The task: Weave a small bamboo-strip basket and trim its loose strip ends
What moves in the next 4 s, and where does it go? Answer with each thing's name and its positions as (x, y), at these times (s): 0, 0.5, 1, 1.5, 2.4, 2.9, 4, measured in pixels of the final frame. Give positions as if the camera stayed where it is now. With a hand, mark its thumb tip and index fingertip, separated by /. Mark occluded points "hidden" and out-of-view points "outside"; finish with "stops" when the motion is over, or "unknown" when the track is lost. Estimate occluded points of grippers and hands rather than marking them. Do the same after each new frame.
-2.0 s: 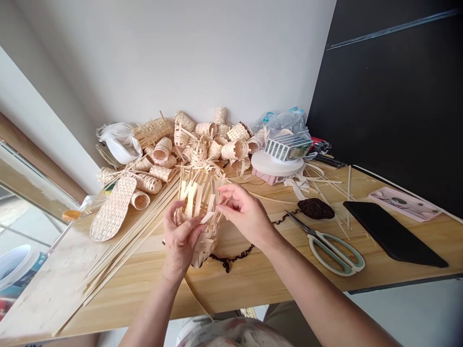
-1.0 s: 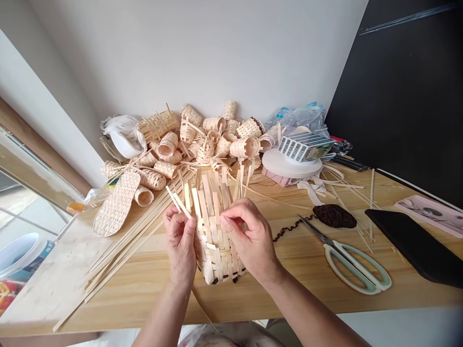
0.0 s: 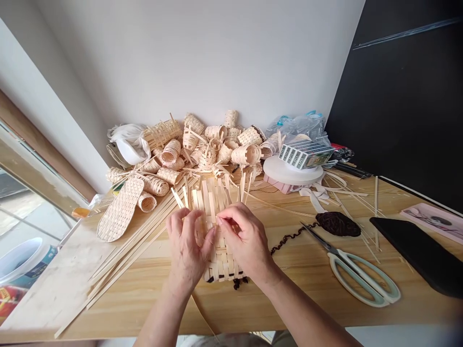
half-woven bamboo basket with dark trim: (219, 236) (217, 236) (220, 236) (213, 224) (228, 204) (238, 210) (252, 210)
left hand: (212, 225)/(203, 213) (209, 223)/(208, 214) (209, 222)/(209, 216) (200, 227)/(202, 220) (211, 220)/(199, 187) (225, 235)/(212, 191) (243, 213)/(224, 184)
right hand: (223, 217)/(218, 226) (220, 217)/(215, 219) (220, 220)/(215, 219) (244, 216)/(247, 201) (259, 201)/(242, 183) (269, 200)/(249, 185) (283, 193)/(254, 184)

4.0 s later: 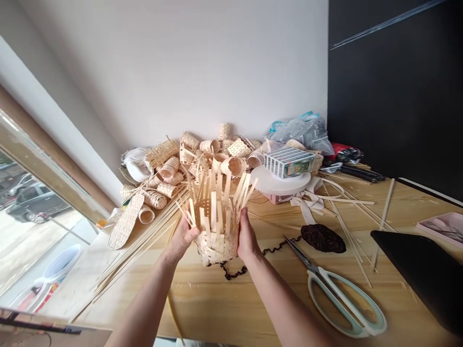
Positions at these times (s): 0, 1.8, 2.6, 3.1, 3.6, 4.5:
half-woven bamboo basket with dark trim: (216, 224) (205, 208) (173, 196) (159, 197) (147, 196) (168, 198)
left hand: (197, 226)/(195, 199) (197, 232)/(187, 194) (162, 214)/(172, 203) (146, 220)/(156, 205) (137, 221)/(148, 206) (155, 218)/(169, 203)
right hand: (243, 207)/(226, 198) (230, 190)/(219, 191) (199, 226)/(219, 200) (227, 221)/(228, 233) (194, 286)/(204, 302) (202, 248)/(205, 233)

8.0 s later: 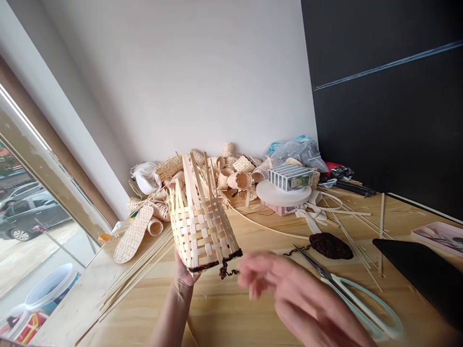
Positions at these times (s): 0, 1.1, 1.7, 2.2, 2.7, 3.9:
half-woven bamboo basket with dark trim: (203, 222) (183, 211) (170, 211) (193, 214) (197, 217) (187, 213)
white and mint scissors: (351, 296) (341, 295) (299, 277) (265, 261) (256, 258) (243, 272)
left hand: (182, 239)/(193, 237) (168, 231)/(179, 219) (154, 234)/(165, 219) (177, 239)/(190, 223) (179, 239)/(189, 224) (175, 238)/(186, 224)

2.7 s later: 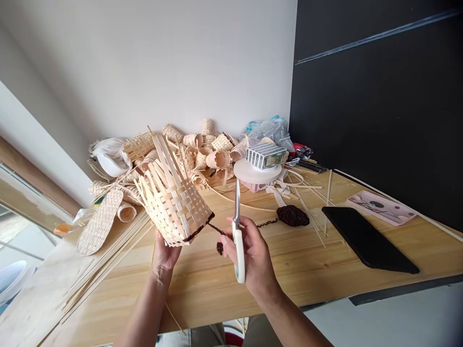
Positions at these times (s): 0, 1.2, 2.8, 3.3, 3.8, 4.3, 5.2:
half-woven bamboo basket with dark trim: (174, 200) (162, 196) (163, 198) (183, 203) (209, 209) (209, 210) (200, 204)
white and mint scissors: (238, 239) (223, 253) (212, 266) (180, 269) (181, 290) (194, 312) hidden
right hand: (221, 236)/(228, 222) (210, 246)/(213, 236) (214, 265)/(197, 248) (193, 273)/(175, 266) (186, 298)/(176, 287) (199, 317)/(189, 310) unknown

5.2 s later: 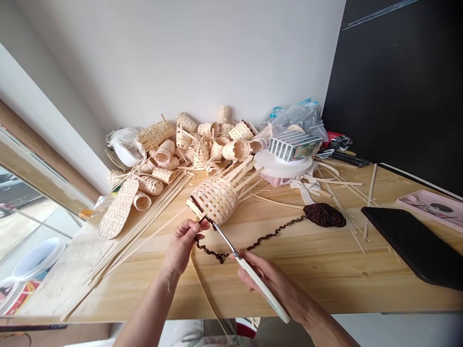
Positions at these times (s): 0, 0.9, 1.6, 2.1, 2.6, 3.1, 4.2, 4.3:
half-woven bamboo basket with dark trim: (217, 197) (216, 198) (212, 193) (204, 193) (213, 191) (215, 196) (217, 200) (217, 200)
white and mint scissors: hidden (234, 264) (257, 250) (228, 214) (242, 211) (262, 217) (220, 273) (220, 273)
left hand: (200, 224)/(197, 233) (198, 233)/(196, 243) (197, 218)/(196, 217) (184, 210)/(183, 217) (198, 226)/(201, 228) (200, 227)/(198, 229) (194, 232)/(192, 239) (194, 232)/(191, 239)

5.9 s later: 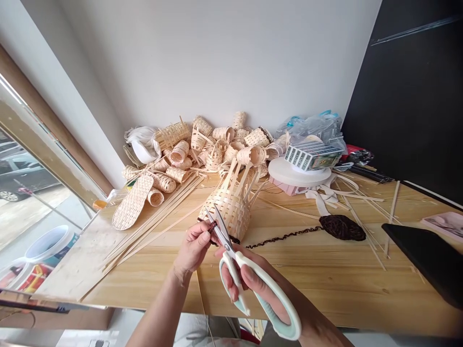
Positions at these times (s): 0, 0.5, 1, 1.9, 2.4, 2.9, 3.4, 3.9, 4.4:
white and mint scissors: (245, 273) (254, 276) (327, 287) (352, 285) stops
dark brown yarn ball: (342, 227) (342, 227) (342, 227) (368, 201) (376, 204) (392, 210) stops
left hand: (209, 233)/(211, 241) (214, 233)/(220, 243) (207, 233)/(211, 242) unknown
right hand: (241, 264)/(231, 280) (247, 261)/(232, 271) (309, 287)/(297, 270) (365, 208)/(358, 190) (365, 181)/(362, 189) (205, 244)/(196, 228) (221, 226)/(215, 228) (236, 230)/(230, 228) (218, 243)/(209, 236)

